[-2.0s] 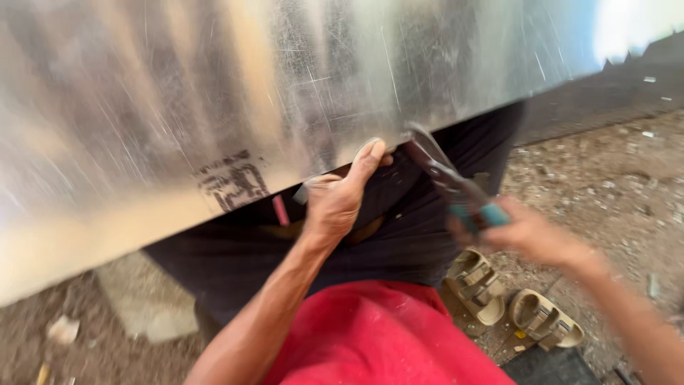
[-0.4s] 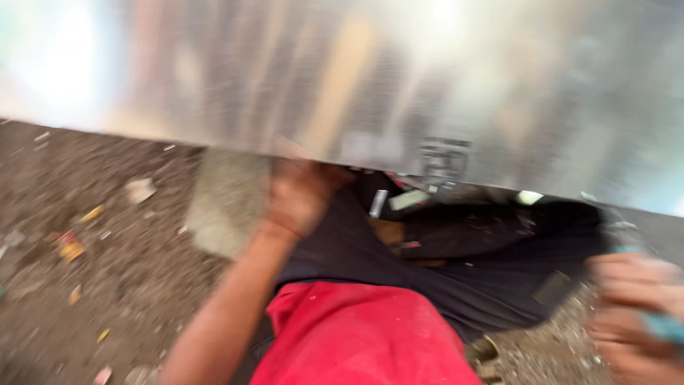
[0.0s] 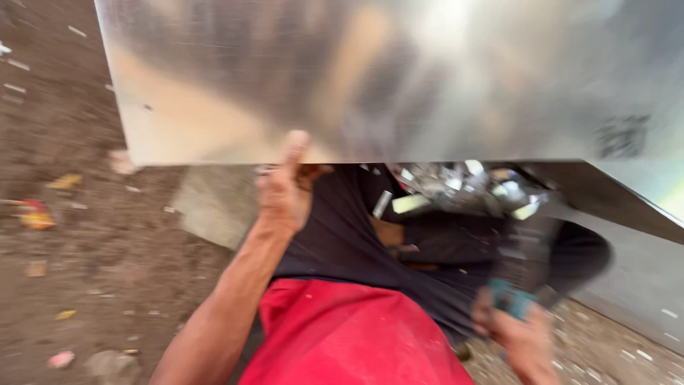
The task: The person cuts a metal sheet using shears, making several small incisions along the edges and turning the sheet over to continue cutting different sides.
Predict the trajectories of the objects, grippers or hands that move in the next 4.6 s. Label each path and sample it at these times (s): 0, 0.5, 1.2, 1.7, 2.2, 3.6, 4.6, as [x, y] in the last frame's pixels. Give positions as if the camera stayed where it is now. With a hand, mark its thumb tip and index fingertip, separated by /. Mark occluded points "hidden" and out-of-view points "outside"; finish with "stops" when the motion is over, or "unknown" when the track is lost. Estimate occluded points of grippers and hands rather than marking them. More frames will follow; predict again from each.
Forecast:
large shiny metal sheet: [374, 75] [368, 97] [388, 102] [385, 103] [375, 67] [477, 117] [464, 111]
teal-handled metal shears: [518, 273] [451, 214] [509, 213] [483, 226] [491, 264] [465, 325] [465, 325]
small dark marking gauge plate: [577, 294] [577, 294] [577, 294] [577, 294] [577, 294] [573, 235] [578, 256]
left hand: [298, 137]/[307, 137] [378, 163]/[396, 169] [430, 180]/[430, 171] [468, 195]/[481, 177] [499, 140]/[491, 150] [461, 225]/[454, 237] [461, 223]/[450, 239]
right hand: [496, 311]/[485, 300] [485, 280]/[465, 257] [499, 271]/[489, 257] [437, 269]/[434, 268] [491, 306]/[500, 291] [573, 256]/[584, 246] [571, 279]/[563, 257]

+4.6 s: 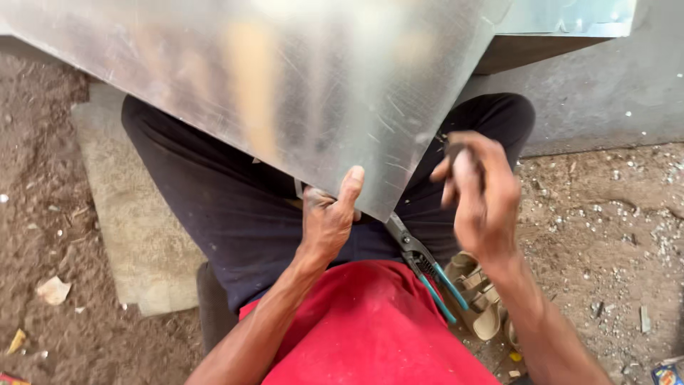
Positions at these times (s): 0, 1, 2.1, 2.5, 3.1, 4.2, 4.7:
large shiny metal sheet: [289, 75] [332, 81] [424, 92] [357, 93] [262, 63] [284, 66] [279, 53]
teal-handled metal shears: [417, 257] [418, 271] [493, 228] [433, 270] [345, 214] [354, 200] [367, 196]
small dark marking gauge plate: [449, 144] hidden hidden hidden [378, 179] stops
left hand: [353, 174]/[356, 192] [392, 188]/[390, 190] [501, 175]/[496, 167] [405, 183]/[392, 165] [265, 193]/[273, 194] [304, 195]/[306, 200] [316, 197]/[319, 197]
right hand: [454, 168]/[440, 152] [448, 321]/[454, 295] [486, 277]/[472, 268] [449, 296]/[435, 284] [382, 266]/[357, 246] [392, 240]/[384, 233] [397, 233]/[399, 229]

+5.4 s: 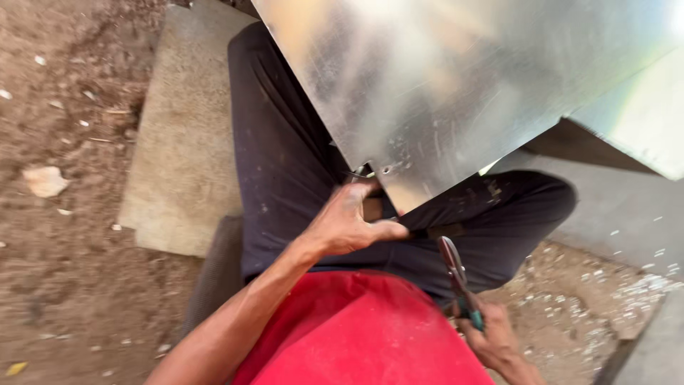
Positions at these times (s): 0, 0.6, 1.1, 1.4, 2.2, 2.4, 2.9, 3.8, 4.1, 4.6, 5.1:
large shiny metal sheet: [449, 75] [428, 70] [405, 71] [427, 78] [532, 182] [534, 180] [491, 157] [443, 110] [416, 78] [506, 36] [539, 79]
teal-handled metal shears: [460, 283] [400, 205] [399, 195] [441, 221] [558, 324] [536, 314] [530, 301] [439, 243] [428, 255] [462, 301] [438, 308]
left hand: [399, 212]/[391, 188] [336, 168]/[343, 154] [325, 150]/[326, 156] [355, 148]/[356, 157] [537, 276]/[532, 253] [536, 273]/[530, 237] [508, 270]/[505, 267] [400, 200]/[403, 184] [420, 193]/[411, 182] [408, 234]/[417, 204] [435, 264]/[436, 257]
right hand: [461, 317]/[457, 311] [441, 254]/[422, 236] [433, 234]/[434, 230] [473, 279]/[451, 271] [471, 356]/[465, 312] [456, 345]/[453, 317] [447, 326]/[444, 310] [440, 288]/[434, 280] [430, 301]/[423, 289] [443, 298]/[454, 279] [360, 285]/[356, 273]

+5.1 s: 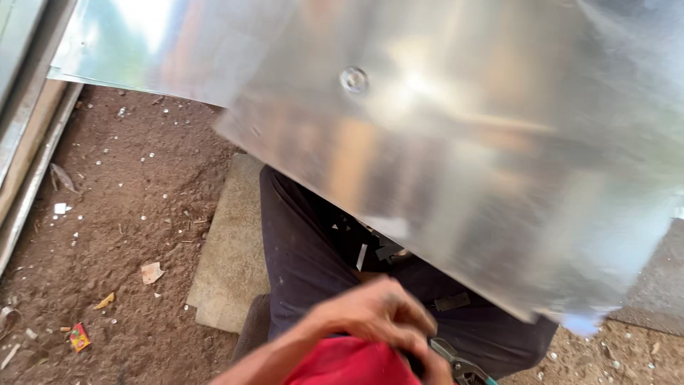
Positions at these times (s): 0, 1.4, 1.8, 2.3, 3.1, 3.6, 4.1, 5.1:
large shiny metal sheet: [460, 134] [545, 216] [459, 140] [452, 157] [452, 157] [452, 157] [452, 157] [387, 164]
teal-handled metal shears: [462, 366] [530, 376] [530, 376] [530, 376] [530, 376] [530, 376] [530, 376] [517, 359]
small dark marking gauge plate: [452, 302] hidden hidden hidden [587, 324] [645, 343] [603, 343] [523, 307]
left hand: [418, 310]/[424, 304] [469, 286]/[458, 305] [370, 205]/[371, 215] [506, 284]/[540, 264] [522, 274]/[588, 274] [520, 273]/[588, 268] [518, 275]/[577, 269] [356, 247]/[356, 231]
right hand: [396, 354]/[392, 340] outside outside [488, 332]/[485, 312] [618, 336]/[627, 335] [622, 348]/[630, 339] [583, 352]/[606, 349] outside/[498, 378]

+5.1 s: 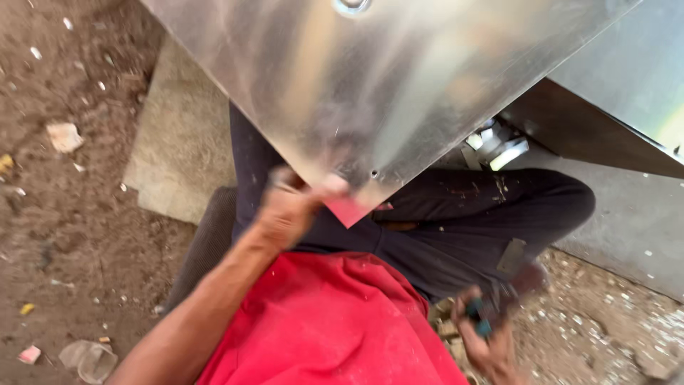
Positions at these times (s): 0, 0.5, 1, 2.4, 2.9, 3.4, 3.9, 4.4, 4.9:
large shiny metal sheet: [374, 75] [349, 87] [344, 88] [379, 69] [380, 57] [374, 46] [380, 40] [381, 35] [426, 62]
teal-handled metal shears: [497, 299] [395, 216] [404, 208] [487, 194] [513, 163] [518, 177] [502, 279] [533, 285] [566, 251]
left hand: [334, 179]/[333, 159] [342, 192]/[348, 184] [297, 166]/[297, 171] [438, 171]/[440, 165] [435, 175]/[435, 175] [428, 186]/[429, 183] [516, 190]/[490, 182] [465, 199]/[458, 168] [511, 205]/[509, 201]
right hand: [460, 320]/[458, 305] [444, 284]/[419, 253] [441, 263]/[442, 262] [399, 264]/[393, 241] [413, 237]/[404, 230] [423, 228]/[415, 217] [430, 319]/[425, 314] [449, 317]/[441, 303] [440, 277]/[435, 250]

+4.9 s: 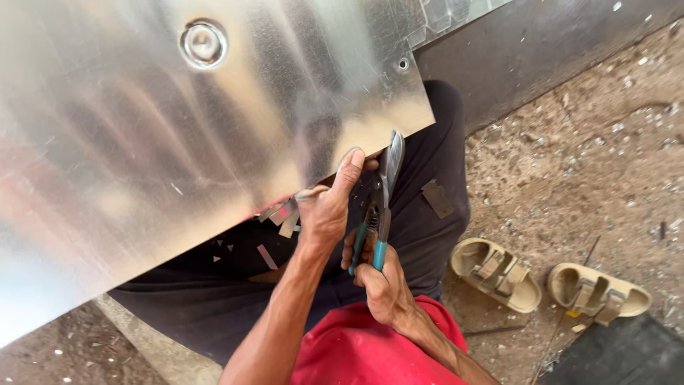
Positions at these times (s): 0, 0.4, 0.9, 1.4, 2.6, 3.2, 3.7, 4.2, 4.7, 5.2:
large shiny metal sheet: [182, 123] [198, 118] [141, 157] [153, 192] [158, 181] [159, 185] [169, 170] [174, 184] stops
teal-handled metal shears: [379, 205] [388, 200] [402, 246] [309, 254] [341, 251] [354, 245] [368, 238] [337, 241] [337, 223] [340, 236]
left hand: [357, 160]/[361, 150] [367, 155]/[371, 144] [250, 224]/[255, 212] [212, 306]/[192, 279] [209, 305]/[210, 289] [298, 210]/[308, 199] [107, 269]/[122, 266] [195, 243]/[222, 231] [199, 237]/[220, 223] [306, 186]/[308, 173]
right hand: [364, 271]/[347, 246] [365, 262]/[353, 249] [419, 285]/[421, 277] [356, 291]/[344, 267] [376, 278]/[376, 275] [362, 311]/[352, 294] [381, 301]/[374, 295] [375, 294]/[359, 269] [374, 258]/[376, 254] [328, 304]/[321, 282]

